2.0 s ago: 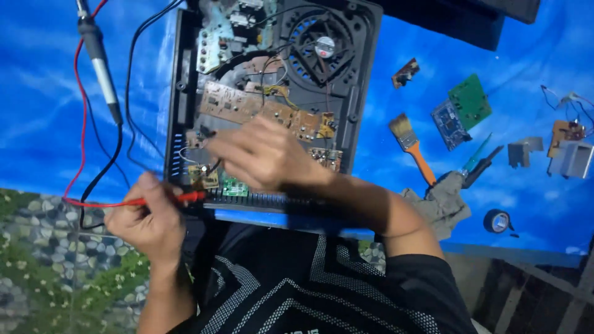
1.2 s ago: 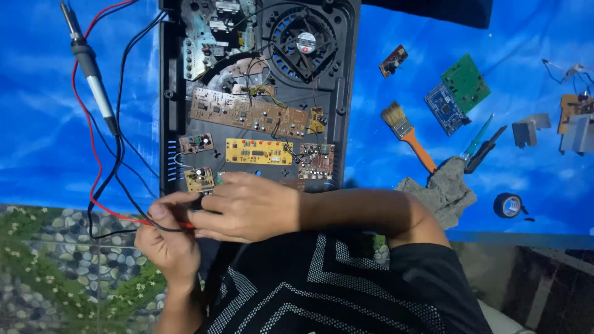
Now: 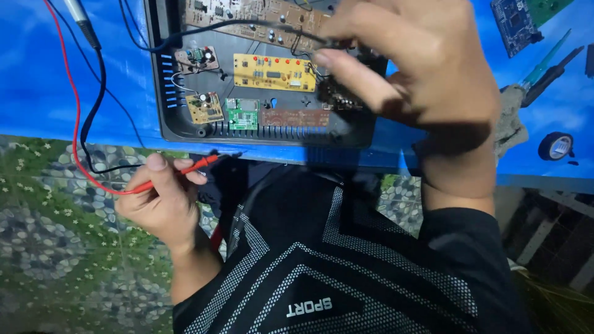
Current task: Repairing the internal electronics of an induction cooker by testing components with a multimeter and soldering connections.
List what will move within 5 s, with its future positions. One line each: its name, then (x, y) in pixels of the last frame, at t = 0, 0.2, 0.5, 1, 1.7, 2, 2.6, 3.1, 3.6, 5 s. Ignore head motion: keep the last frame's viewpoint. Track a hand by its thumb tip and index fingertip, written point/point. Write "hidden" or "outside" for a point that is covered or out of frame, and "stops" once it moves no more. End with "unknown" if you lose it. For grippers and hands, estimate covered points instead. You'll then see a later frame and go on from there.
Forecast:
red multimeter probe: (180, 173) (181, 175) (179, 176) (177, 175) (188, 169) (211, 144) (263, 108) (296, 79) (307, 78) (302, 83)
black multimeter probe: (340, 58) (353, 69) (366, 70) (393, 80) (410, 80) (401, 76) (382, 70) (366, 63) (361, 64) (357, 70)
left hand: (152, 158)/(179, 169) (152, 160)/(177, 169) (150, 161)/(176, 169) (149, 163)/(174, 166) (169, 158)/(186, 154) (196, 134)/(211, 130) (261, 95)/(268, 93) (298, 61)/(307, 70) (311, 59)/(317, 82) (315, 65)/(317, 88)
right hand: (316, 50)/(329, 37) (348, 59)/(359, 47) (360, 57)/(371, 43) (389, 59)/(394, 53) (423, 62)/(428, 53) (416, 68)/(421, 63) (400, 65)/(402, 60) (377, 53)/(379, 45) (367, 55)/(370, 46) (364, 56)/(365, 48)

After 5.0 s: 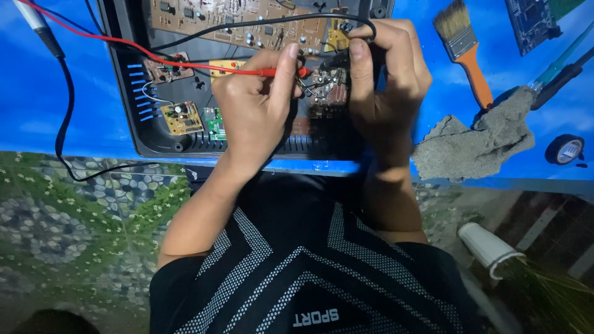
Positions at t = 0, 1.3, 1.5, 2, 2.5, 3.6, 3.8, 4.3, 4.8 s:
red multimeter probe: (281, 72) (282, 71) (282, 72) (281, 73) (281, 72) (282, 73) (283, 73) (292, 82) (297, 80)
left hand: (295, 52)/(299, 78) (289, 50)/(300, 77) (288, 51)/(299, 80) (285, 51)/(298, 79) (288, 51)/(299, 73) (288, 50)/(299, 68) (288, 53)/(301, 65) (303, 59)/(306, 65) (311, 57)/(309, 56)

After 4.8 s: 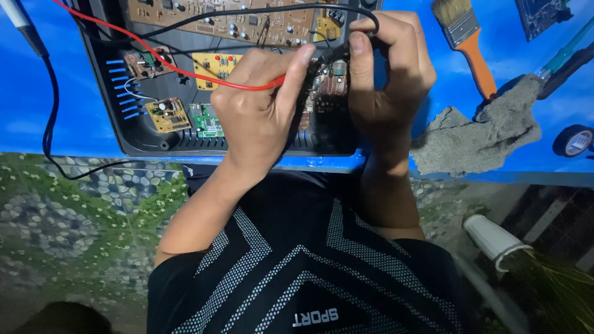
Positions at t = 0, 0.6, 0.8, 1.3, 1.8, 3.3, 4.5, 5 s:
red multimeter probe: (292, 77) (292, 75) (293, 75) (296, 74) (299, 76) (254, 143) (260, 141) (262, 139)
black multimeter probe: (343, 50) (341, 51) (342, 51) (340, 52) (340, 54) (337, 152) (315, 134) (313, 138)
left hand: (306, 52)/(305, 52) (301, 48)/(299, 62) (302, 50)/(301, 58) (304, 49)/(303, 64) (307, 51)/(307, 63) (258, 121)/(263, 135) (263, 123)/(273, 136) (267, 120)/(272, 139)
right hand: (354, 34)/(357, 22) (353, 36)/(355, 24) (353, 36)/(358, 25) (352, 37)/(355, 27) (352, 39)/(355, 28) (349, 193)/(350, 167) (326, 138)/(327, 125) (321, 142)/(321, 129)

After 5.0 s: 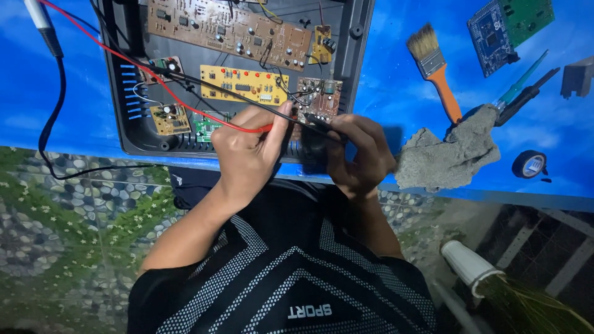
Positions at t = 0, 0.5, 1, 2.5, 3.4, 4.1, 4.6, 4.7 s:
red multimeter probe: (279, 124) (279, 123) (280, 123) (288, 117) (293, 116) stops
black multimeter probe: (325, 126) (325, 126) (325, 126) (351, 119) stops
left hand: (286, 106)/(287, 125) (286, 105)/(289, 122) (286, 106)/(288, 123) (297, 99)/(304, 111) stops
right hand: (332, 129)/(332, 118) (331, 130)/(331, 119) (333, 129)/(332, 119) (368, 125)/(366, 115) (361, 124)/(357, 112) (357, 121)/(356, 112) stops

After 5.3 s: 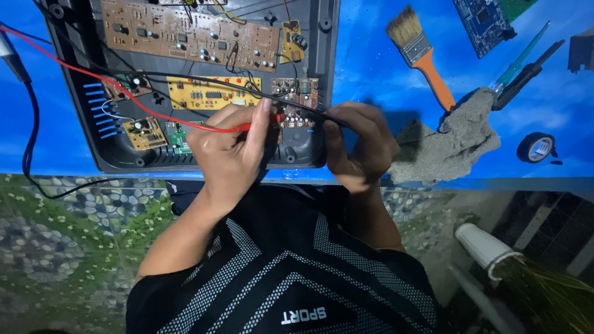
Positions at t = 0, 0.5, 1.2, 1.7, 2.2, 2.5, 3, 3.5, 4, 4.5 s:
red multimeter probe: (260, 122) (262, 121) (264, 121) (264, 122) (268, 125) (272, 126) (282, 124) stops
black multimeter probe: (321, 116) (319, 116) (321, 118) (321, 117) (338, 121) (333, 123) (331, 122) stops
left hand: (264, 101)/(276, 114) (269, 100)/(279, 113) (268, 101)/(278, 114) (270, 100)/(280, 116) (274, 103)/(286, 118) (280, 105)/(288, 119) (291, 104)/(298, 118) (295, 109)/(300, 119) (297, 109)/(300, 119) (293, 104)/(299, 119)
right hand: (330, 119)/(331, 109) (332, 117)/(330, 107) (333, 120)/(332, 110) (332, 120)/(334, 111) (348, 126)/(348, 114) (344, 129)/(344, 116) (343, 124)/(344, 113) (343, 124)/(345, 111) (339, 124)/(342, 111) (337, 127)/(340, 113)

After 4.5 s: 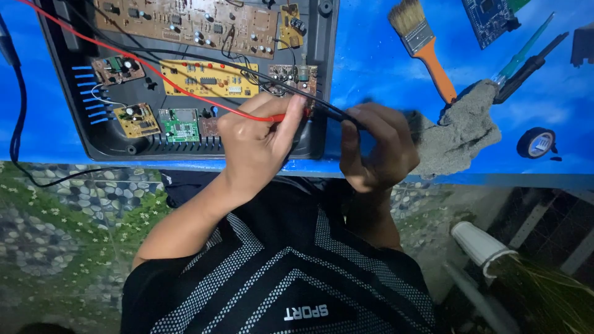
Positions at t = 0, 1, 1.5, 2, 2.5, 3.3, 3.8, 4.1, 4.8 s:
red multimeter probe: (291, 116) (291, 115) (288, 115) (281, 108) (290, 102) stops
black multimeter probe: (338, 116) (329, 117) (327, 115) (332, 111) (328, 106) stops
left hand: (301, 96)/(306, 113) (295, 99)/(301, 114) (291, 100)/(298, 116) (291, 91)/(296, 102) (301, 91)/(299, 81) (302, 87)/(299, 87) (299, 86)/(300, 75) (301, 82)/(297, 92) (301, 87)/(297, 80)
right hand: (347, 123)/(351, 108) (334, 122)/(334, 108) (335, 121)/(335, 109) (344, 118)/(345, 105) (335, 111)/(343, 101) stops

